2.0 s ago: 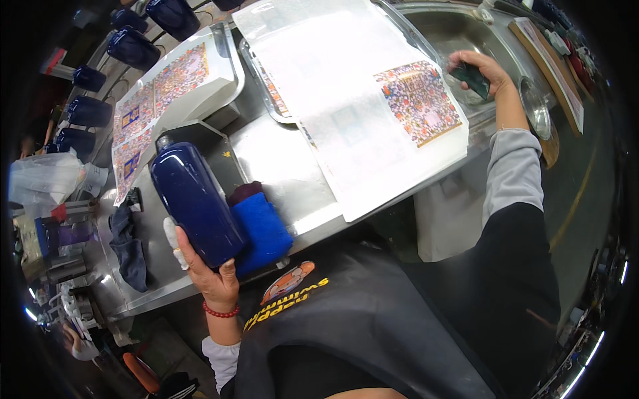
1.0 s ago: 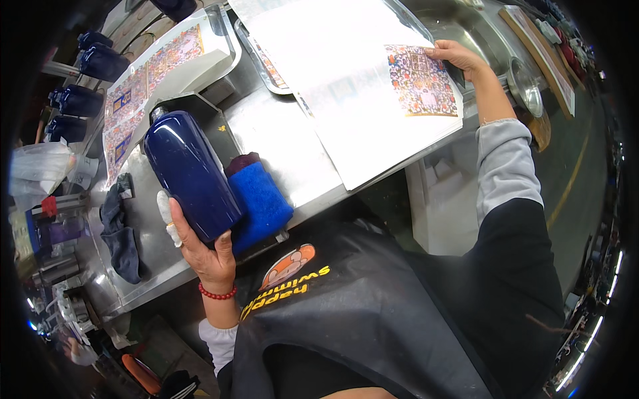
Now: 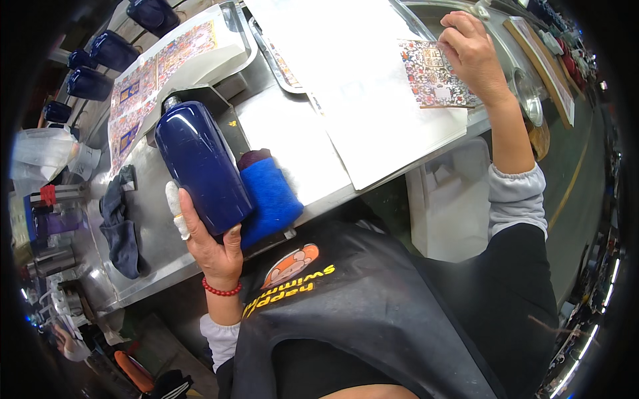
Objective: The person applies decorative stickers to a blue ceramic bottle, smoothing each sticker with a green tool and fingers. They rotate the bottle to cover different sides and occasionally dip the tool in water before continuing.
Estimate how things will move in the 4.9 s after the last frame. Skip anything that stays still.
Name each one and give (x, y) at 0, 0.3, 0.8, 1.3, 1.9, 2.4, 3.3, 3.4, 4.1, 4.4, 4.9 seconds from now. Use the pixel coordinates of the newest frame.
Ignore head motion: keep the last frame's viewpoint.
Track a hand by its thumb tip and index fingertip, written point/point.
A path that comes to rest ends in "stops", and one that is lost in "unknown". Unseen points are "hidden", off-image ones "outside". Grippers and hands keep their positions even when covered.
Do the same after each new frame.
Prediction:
blue ceramic bottle: (203, 165) (202, 166) (209, 163) (202, 159) (178, 243) (178, 243) (148, 181) (157, 176) (219, 152) (221, 151) (250, 140)
colorful patterned sticker: (436, 75) (387, 29) (341, 38) (311, 8) (246, 127) (234, 164) (236, 153) (236, 153) (255, 141) (257, 141) (282, 133)
left hand: (241, 223)/(180, 191) (244, 224)/(181, 192) (261, 227)/(197, 182) (261, 215)/(203, 171) (180, 175)/(173, 119) (174, 148)/(180, 148) (184, 171)/(157, 142) (202, 187)/(165, 145) (222, 210)/(176, 152) (226, 204)/(175, 147) unknown
right hand: (442, 40)/(446, 39) outside (333, 12)/(337, 10) outside (222, 39)/(241, 5) (218, 109)/(237, 100) (234, 100)/(240, 109) (235, 102)/(238, 110) (265, 98)/(258, 93) stops

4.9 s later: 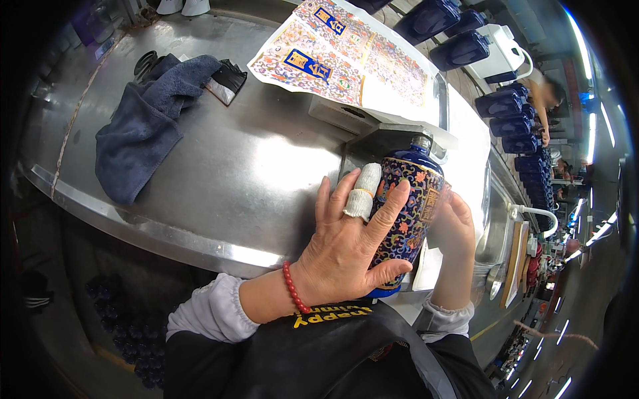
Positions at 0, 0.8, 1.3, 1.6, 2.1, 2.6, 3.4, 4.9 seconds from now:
blue ceramic bottle: (406, 216) (407, 213) (406, 210) (408, 210) (403, 208) (403, 205) (394, 209) (425, 232)
colorful patterned sticker: (406, 219) (407, 215) (407, 213) (408, 213) (403, 210) (403, 208) (396, 210) (390, 219)
right hand: (441, 206)/(427, 185) (428, 214)/(412, 198) (424, 214)/(419, 211) (423, 214)/(422, 214) (415, 250)/(440, 186) (408, 255)/(432, 185) (408, 266)/(429, 194) (385, 267)/(422, 176)

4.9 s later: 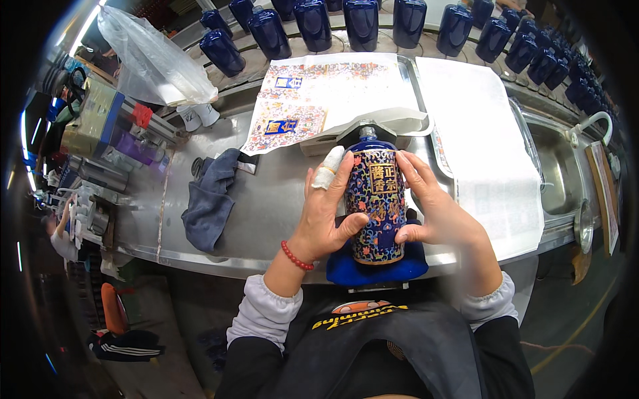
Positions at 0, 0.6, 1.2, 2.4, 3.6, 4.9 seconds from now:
left hand: (369, 223)/(349, 156) (368, 247)/(358, 164) (371, 253)/(361, 166) (368, 243)/(352, 177) (366, 257)/(351, 207) (394, 276)/(361, 196)
right hand: (394, 249)/(397, 155) (395, 244)/(396, 156) (411, 227)/(408, 155) (418, 253)/(395, 232) (415, 235)/(418, 199) (395, 260)/(399, 216)

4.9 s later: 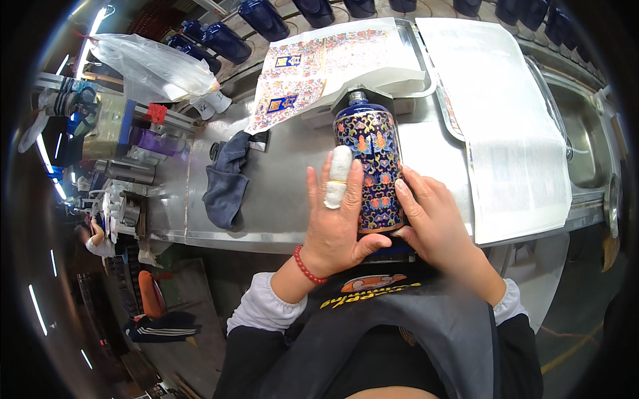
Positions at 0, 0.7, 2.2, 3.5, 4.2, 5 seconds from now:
left hand: (394, 247)/(355, 162) (406, 203)/(355, 119) (401, 192)/(353, 112) (407, 213)/(356, 131) (404, 219)/(356, 131) (404, 228)/(362, 145)
right hand: (402, 230)/(399, 183) (402, 235)/(398, 187) (387, 164)/(379, 119) (392, 173)/(376, 133) (405, 196)/(382, 154) (400, 200)/(384, 160)

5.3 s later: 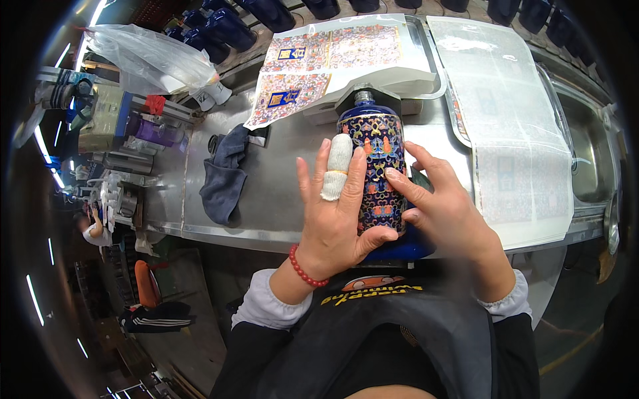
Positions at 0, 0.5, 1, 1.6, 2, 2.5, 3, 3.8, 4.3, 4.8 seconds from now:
green smoothing tool: (420, 181) (420, 182) (420, 185) (420, 188) (419, 195) (421, 221) (419, 226) (417, 231) stops
left hand: (402, 241)/(364, 152) (400, 242)/(372, 169) (401, 235)/(371, 170) (401, 239)/(370, 168) (400, 246)/(369, 165) unknown
right hand: (409, 214)/(388, 175) (408, 217)/(388, 175) (415, 197)/(397, 160) (411, 217)/(390, 182) (410, 225)/(389, 190) (408, 250)/(388, 222) (405, 250)/(385, 227) (402, 259)/(383, 237) stops

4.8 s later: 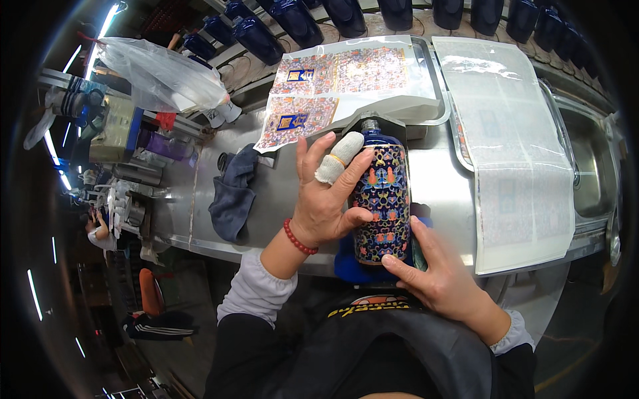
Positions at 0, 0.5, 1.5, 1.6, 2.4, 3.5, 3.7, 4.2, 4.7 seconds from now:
green smoothing tool: (419, 254) (419, 254) (409, 167) (411, 162) (413, 150) (383, 193) (383, 218) (386, 269) (422, 218)
left hand: (377, 224)/(367, 154) (386, 245)/(383, 168) (393, 264)/(402, 238) (392, 260)/(390, 227) (391, 273)/(348, 185) (398, 275)/(354, 200) (387, 262)/(343, 204) (392, 272)/(349, 205) (407, 282)/(387, 212)
right hand: (404, 282)/(385, 261) (404, 281)/(385, 261) (412, 180)/(416, 168) (410, 177)/(414, 165) (401, 143)/(409, 133) (404, 200)/(399, 193) (388, 228)/(393, 221) (400, 251)/(397, 242) (421, 205)/(422, 206)

